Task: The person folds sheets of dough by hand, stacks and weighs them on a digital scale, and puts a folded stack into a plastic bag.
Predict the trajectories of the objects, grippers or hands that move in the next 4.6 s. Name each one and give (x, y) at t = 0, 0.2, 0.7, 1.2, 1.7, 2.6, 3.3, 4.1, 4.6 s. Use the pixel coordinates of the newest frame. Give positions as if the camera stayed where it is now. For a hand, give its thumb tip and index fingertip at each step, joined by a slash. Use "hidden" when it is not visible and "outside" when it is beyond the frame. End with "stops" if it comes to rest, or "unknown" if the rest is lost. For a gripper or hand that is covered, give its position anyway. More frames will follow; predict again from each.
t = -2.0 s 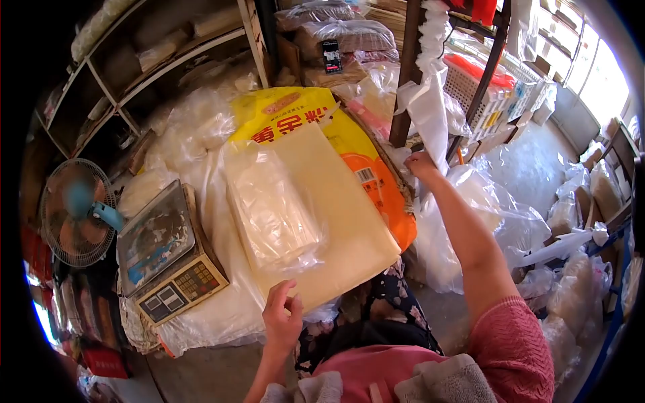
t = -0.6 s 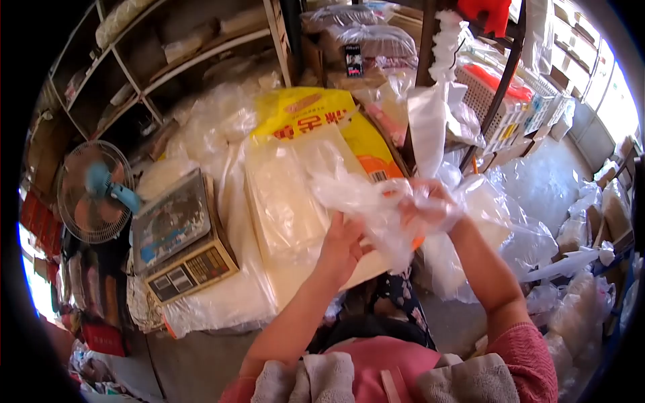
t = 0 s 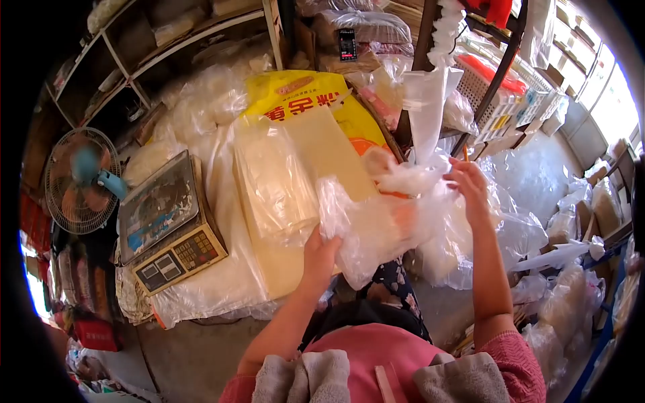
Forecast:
large clear plastic bag: (383, 220) (372, 232) (377, 257) (339, 243) (331, 255) (367, 231) (374, 285) (373, 274) (362, 287)
left hand: (339, 237)/(338, 220) (347, 245)/(347, 231) (340, 266)/(340, 246) (304, 262)/(298, 240) (293, 271)/(296, 256) (300, 284)/(298, 266) (352, 276)/(334, 228) (301, 272)/(319, 262) (251, 267)/(270, 261)
right hand: (453, 175)/(453, 160) (384, 206)/(384, 163) (399, 122)/(390, 116) (390, 131)/(389, 133) (373, 228)/(371, 216) (454, 234)/(463, 216) (383, 224)/(381, 219) (419, 233)/(417, 210) (465, 183)/(438, 185)

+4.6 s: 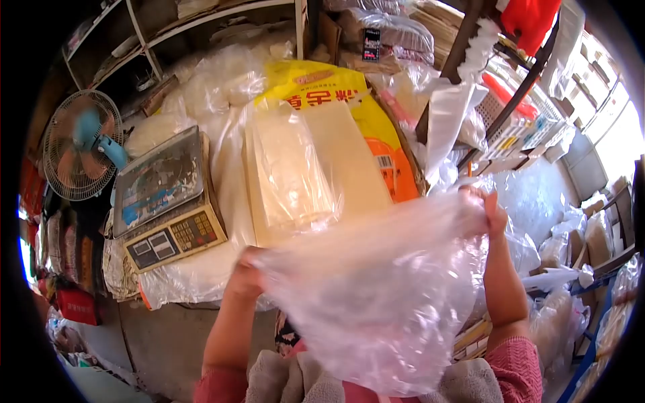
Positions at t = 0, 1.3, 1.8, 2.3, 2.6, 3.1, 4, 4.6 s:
large clear plastic bag: (378, 287) (419, 168) (409, 138) (396, 117) (413, 122) (338, 211) (383, 244) (352, 291)
plastic-wrapped stack of folded dough sheets: hidden hidden hidden (384, 61) (344, 66) (274, 129) (303, 129) (305, 146)
left hand: (261, 256)/(281, 252) (263, 215)/(272, 210) (277, 215)/(274, 202) (271, 218)/(272, 208) (284, 198)/(264, 180) (281, 191)/(278, 170) (279, 187)/(254, 160) (254, 307)/(272, 287)
right hand: (486, 197)/(458, 195) (395, 81)/(406, 84) (426, 77)/(432, 77) (414, 31)/(416, 34) (386, 13)/(387, 20) (296, 129)/(291, 128) (347, 145)/(354, 151) (435, 217)/(408, 183)

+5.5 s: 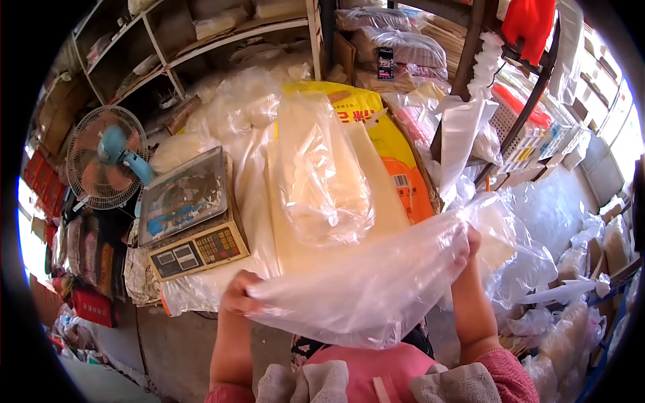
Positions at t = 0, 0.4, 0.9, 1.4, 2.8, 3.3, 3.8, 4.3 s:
large clear plastic bag: (363, 287) (332, 220) stops
left hand: (254, 303)/(261, 299) (287, 220)/(289, 221) (308, 227)/(307, 228) (311, 228)/(303, 228) (309, 228)/(303, 227) (310, 229)/(302, 227) (310, 229)/(304, 228) (299, 222)/(304, 221)
right hand: (456, 226)/(445, 217) (366, 204)/(366, 198) (357, 222)/(361, 212) (360, 224)/(364, 214) stops

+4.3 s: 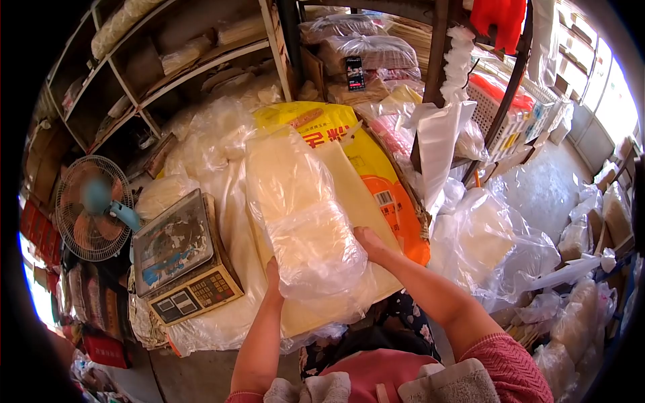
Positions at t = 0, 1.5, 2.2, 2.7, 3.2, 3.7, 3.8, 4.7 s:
large clear plastic bag: (316, 247) (316, 247) (307, 221) (289, 209) (289, 217) (323, 273) (328, 274) (309, 192)
plastic-wrapped stack of folded dough sheets: (302, 209) (302, 208) (289, 208) (286, 204) (285, 212) (318, 269) (327, 271) (308, 193)
left hand: (287, 255)/(292, 253) (296, 259)/(293, 255) (302, 287)/(302, 258) (213, 233)/(224, 217) (255, 195)/(262, 196) (266, 223)/(271, 220) (253, 201)/(259, 196) (276, 275)/(288, 267)
right hand: (350, 248)/(353, 240) (350, 250)/(352, 239) (370, 226)/(355, 219) (355, 247)/(344, 240) (358, 251)/(352, 249) (357, 247)/(344, 255) (368, 207)/(349, 213) (367, 236)/(367, 233)

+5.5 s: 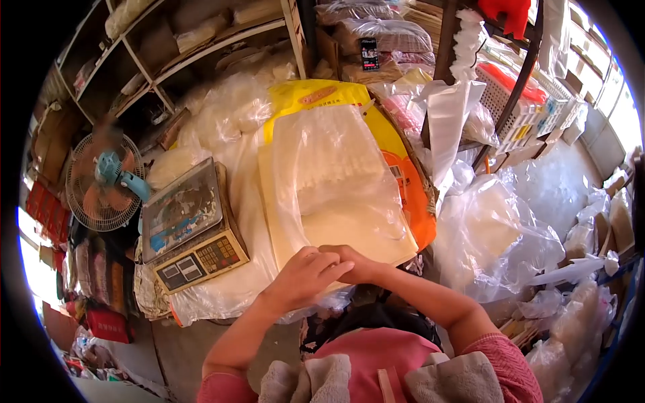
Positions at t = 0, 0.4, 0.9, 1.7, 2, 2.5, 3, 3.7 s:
left hand: (325, 278)/(348, 265) (410, 254)/(400, 216) (337, 243)/(334, 229) (317, 244)/(316, 240) (295, 227)/(292, 217) (366, 286)/(395, 272) (348, 248)/(351, 239) (352, 240)/(346, 238)
right hand: (324, 269)/(309, 254) (331, 271)/(325, 261) (343, 221)/(349, 219) (371, 240)/(360, 235) (374, 218)/(373, 215) (347, 237)/(345, 231) (359, 251)/(359, 242) (361, 242)/(357, 235)

